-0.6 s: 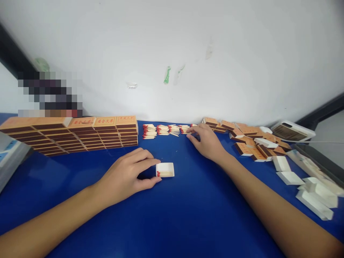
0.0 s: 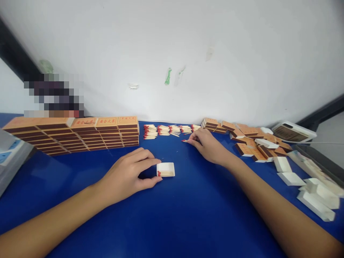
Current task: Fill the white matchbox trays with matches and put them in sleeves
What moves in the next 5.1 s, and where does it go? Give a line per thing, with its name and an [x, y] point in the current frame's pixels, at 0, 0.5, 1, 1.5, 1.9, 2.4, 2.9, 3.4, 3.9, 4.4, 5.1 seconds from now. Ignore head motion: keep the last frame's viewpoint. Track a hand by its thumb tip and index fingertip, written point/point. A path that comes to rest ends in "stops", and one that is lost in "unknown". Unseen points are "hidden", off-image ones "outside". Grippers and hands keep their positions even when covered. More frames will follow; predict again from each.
red-tipped match: [186, 141] [166, 169] hidden hidden hidden hidden hidden hidden hidden hidden hidden
red-tipped match: hidden [188, 141] [186, 142] [167, 162] [165, 165] [165, 166] hidden hidden hidden hidden hidden
right hand: [188, 139]/[191, 143] [167, 165]/[167, 168] [188, 142]/[189, 142] [171, 159]/[172, 163] [169, 163]/[168, 166] [168, 163]/[167, 165] [169, 162]/[169, 164] [169, 162]/[168, 165] [190, 138]/[185, 136] [176, 150]/[176, 154] [179, 137]/[178, 135]

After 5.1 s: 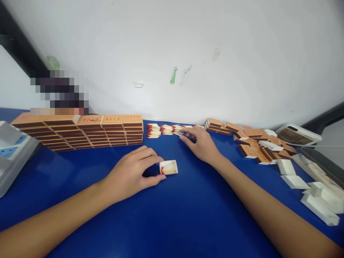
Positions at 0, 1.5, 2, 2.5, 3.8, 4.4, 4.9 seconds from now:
red-tipped match: hidden [175, 152] [166, 167] hidden hidden hidden hidden
red-tipped match: hidden [165, 138] [165, 138] [164, 137] [166, 161] [166, 162] hidden
right hand: [182, 137]/[181, 134] [177, 150]/[179, 154] [173, 163]/[173, 165] [164, 137]/[168, 141] [171, 163]/[169, 165] [171, 157]/[171, 160] [170, 138]/[173, 140]

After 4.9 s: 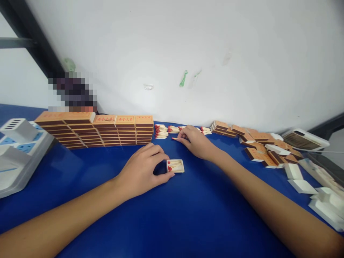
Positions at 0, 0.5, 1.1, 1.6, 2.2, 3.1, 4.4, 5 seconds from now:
red-tipped match: [176, 139] [179, 156] [175, 166] [176, 167] hidden hidden hidden hidden
red-tipped match: hidden [182, 144] [182, 144] [182, 144] [182, 144] [182, 144] [177, 160] [175, 164]
right hand: [178, 138]/[180, 140] [182, 157]/[183, 161] [180, 167]/[183, 169] [178, 167]/[179, 170] [185, 153]/[188, 156] [185, 150]/[186, 152] [182, 157]/[183, 160] [179, 164]/[181, 167]

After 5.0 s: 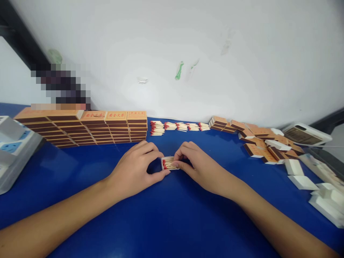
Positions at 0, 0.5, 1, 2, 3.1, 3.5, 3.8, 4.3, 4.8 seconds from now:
red-tipped match: hidden hidden hidden hidden [184, 135] [183, 142] [171, 163] [170, 163] hidden
right hand: [174, 161]/[176, 165] [174, 162]/[174, 164] [175, 162]/[174, 163] [172, 168]/[176, 169] [185, 134]/[185, 135] [185, 141]/[187, 145] [176, 160]/[177, 165] [174, 161]/[174, 162] [174, 163]/[176, 166]

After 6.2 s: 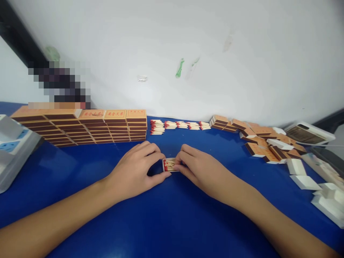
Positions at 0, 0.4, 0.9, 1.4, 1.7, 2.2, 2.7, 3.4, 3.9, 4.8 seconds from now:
small bunch of matches: hidden hidden hidden [154, 130] [158, 136] [188, 149] [193, 150] stops
red-tipped match: hidden hidden hidden hidden hidden hidden [191, 159] [189, 159] [175, 165] hidden
right hand: [176, 164]/[178, 168] [174, 166]/[175, 168] [175, 164]/[175, 166] [156, 134]/[158, 133] [162, 137]/[166, 138] [191, 146]/[192, 149] [194, 153]/[196, 154] [194, 157]/[197, 163] [182, 165]/[182, 168] [182, 151]/[180, 150]

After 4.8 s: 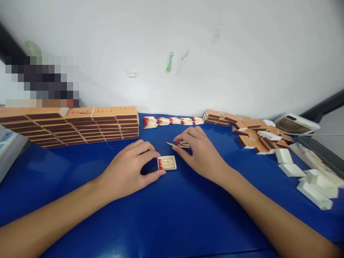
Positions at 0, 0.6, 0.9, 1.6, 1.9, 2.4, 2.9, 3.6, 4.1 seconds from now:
white matchbox tray: [167, 163] [167, 163] [166, 163] [165, 162] [166, 163] [168, 169] [168, 172] [169, 166] [168, 163]
red-tipped match: [171, 144] [171, 153] [167, 157] [166, 161] hidden hidden hidden hidden hidden
left hand: [163, 169]/[161, 159] [163, 169]/[161, 159] [162, 170]/[161, 160] [162, 168]/[160, 159] [163, 168]/[162, 160] [166, 178]/[162, 167] [166, 184]/[162, 170] [164, 174]/[162, 163] [164, 171]/[162, 161]
right hand: [174, 147]/[173, 146] [174, 148]/[174, 151] [168, 156]/[167, 160] [171, 160]/[170, 162] [167, 167]/[170, 171] [165, 172]/[168, 175] [166, 173]/[165, 176] [188, 148]/[190, 152] [183, 149]/[188, 154]

